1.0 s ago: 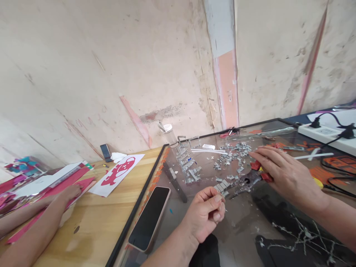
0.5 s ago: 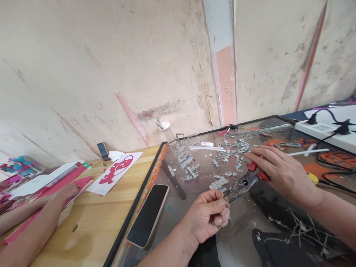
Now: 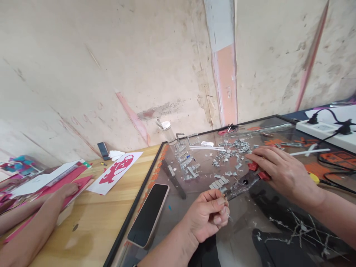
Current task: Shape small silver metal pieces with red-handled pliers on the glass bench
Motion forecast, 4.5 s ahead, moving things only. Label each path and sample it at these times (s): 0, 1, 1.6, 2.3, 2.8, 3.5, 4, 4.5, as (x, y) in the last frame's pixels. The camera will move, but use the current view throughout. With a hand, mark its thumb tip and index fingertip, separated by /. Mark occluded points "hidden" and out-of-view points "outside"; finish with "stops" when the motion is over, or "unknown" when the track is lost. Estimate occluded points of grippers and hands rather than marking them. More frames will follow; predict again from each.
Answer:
red-handled pliers: (251, 178) (247, 177) (242, 184) (246, 177) (246, 178) (250, 170) (252, 179) (254, 182)
thin silver metal sprig: (226, 207) (222, 199) (207, 181) (217, 195) (215, 194) (209, 188) (223, 206) (224, 214)
left hand: (226, 203)/(221, 204) (223, 196)/(216, 197) (207, 184)/(209, 191) (219, 193)/(213, 195) (217, 190)/(211, 193) (210, 186)/(206, 190) (221, 207)/(218, 205) (224, 211)/(225, 209)
right hand: (259, 166)/(247, 158) (257, 169)/(246, 164) (257, 183)/(253, 189) (261, 168)/(247, 165) (262, 170)/(252, 172) (265, 166)/(250, 160) (263, 163)/(249, 156) (261, 165)/(249, 158)

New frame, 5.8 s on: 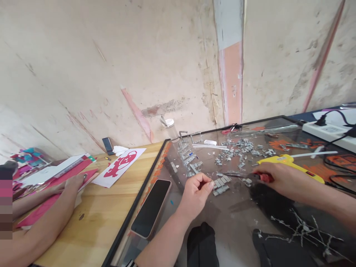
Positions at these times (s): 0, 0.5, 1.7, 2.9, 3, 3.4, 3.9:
thin silver metal sprig: (214, 184) (221, 195) (221, 196) (221, 194) (222, 195) stops
left hand: (215, 182)/(211, 189) (223, 191)/(216, 195) (222, 190)/(216, 194) (221, 191)/(216, 194) (221, 191)/(216, 194) (222, 192)/(217, 196) (223, 194)/(217, 197)
right hand: (265, 178)/(259, 181) (267, 162)/(255, 154) (264, 163)/(255, 162) (267, 162)/(255, 154) (266, 163)/(254, 155) (265, 163)/(255, 156) (264, 163)/(254, 158)

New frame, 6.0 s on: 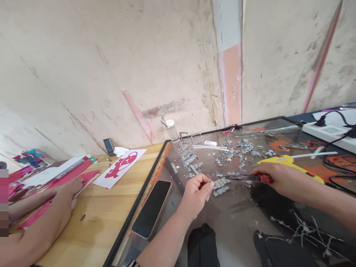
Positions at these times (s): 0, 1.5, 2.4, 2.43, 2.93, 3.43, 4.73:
red-handled pliers: (254, 177) (253, 171) (250, 179) (250, 179) (250, 182) (254, 174) (253, 188)
thin silver metal sprig: (214, 184) (218, 186) (219, 190) (219, 190) (220, 191) (217, 193) (231, 229)
left hand: (214, 183)/(210, 189) (220, 188)/(217, 194) (215, 192)/(221, 199) (215, 192)/(220, 199) (214, 193)/(216, 198) (220, 193)/(216, 197) (228, 224)/(228, 223)
right hand: (269, 179)/(258, 179) (271, 168)/(253, 163) (266, 172)/(257, 173) (267, 173)/(257, 174) (272, 180)/(260, 179) (272, 170)/(257, 169) (261, 172)/(247, 168)

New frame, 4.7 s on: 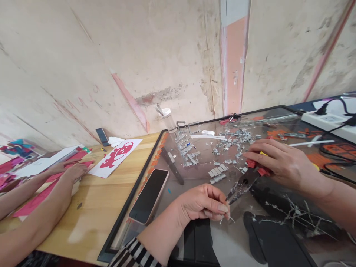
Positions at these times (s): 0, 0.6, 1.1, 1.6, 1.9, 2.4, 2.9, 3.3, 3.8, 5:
red-handled pliers: (250, 177) (251, 178) (250, 174) (249, 172) (251, 167) (254, 178) (254, 187) (255, 190) (255, 188) (255, 166)
thin silver metal sprig: (228, 215) (230, 222) (223, 193) (220, 192) (223, 205) (225, 227) (231, 243) (234, 245) (238, 237) (226, 200)
left hand: (225, 211)/(224, 210) (228, 215)/(226, 214) (224, 190)/(218, 194) (223, 189)/(218, 193) (221, 199)/(220, 200) (221, 219)/(227, 225) (226, 233)/(233, 237) (231, 236)/(238, 241) (233, 233)/(237, 233) (229, 198)/(225, 201)

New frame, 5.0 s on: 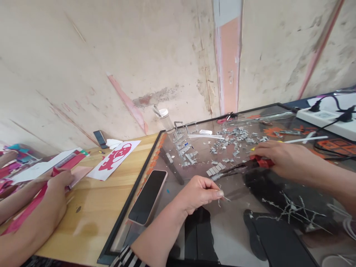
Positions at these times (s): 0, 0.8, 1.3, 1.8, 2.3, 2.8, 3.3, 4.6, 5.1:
red-handled pliers: (251, 164) (247, 172) (247, 170) (245, 166) (244, 162) (243, 172) (241, 179) (240, 186) (240, 183)
thin silver metal sprig: (222, 198) (225, 212) (226, 208) (218, 188) (220, 189) (225, 209) (226, 219) (225, 222) (223, 219)
left hand: (226, 196)/(222, 200) (225, 209)/(221, 205) (228, 203)/(223, 205) (216, 186)/(215, 193) (222, 185)/(218, 191) (226, 204)/(221, 205) (225, 213)/(228, 215) (223, 216)/(229, 218) (221, 211)/(225, 213)
right hand: (270, 156)/(251, 155) (258, 156)/(243, 150) (259, 157)/(245, 156) unknown

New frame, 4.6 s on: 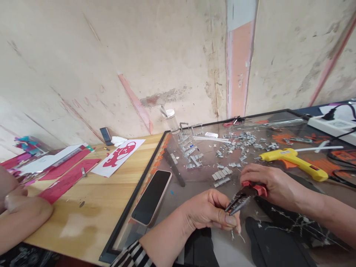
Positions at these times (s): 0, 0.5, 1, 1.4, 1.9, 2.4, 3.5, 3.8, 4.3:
red-handled pliers: (248, 192) (248, 189) (248, 186) (247, 174) stops
thin silver metal sprig: (236, 230) (233, 226) (232, 217) (222, 184) stops
left hand: (234, 222)/(239, 225) (232, 217)/(235, 220) (231, 211)/(230, 213) (222, 184)/(220, 191) stops

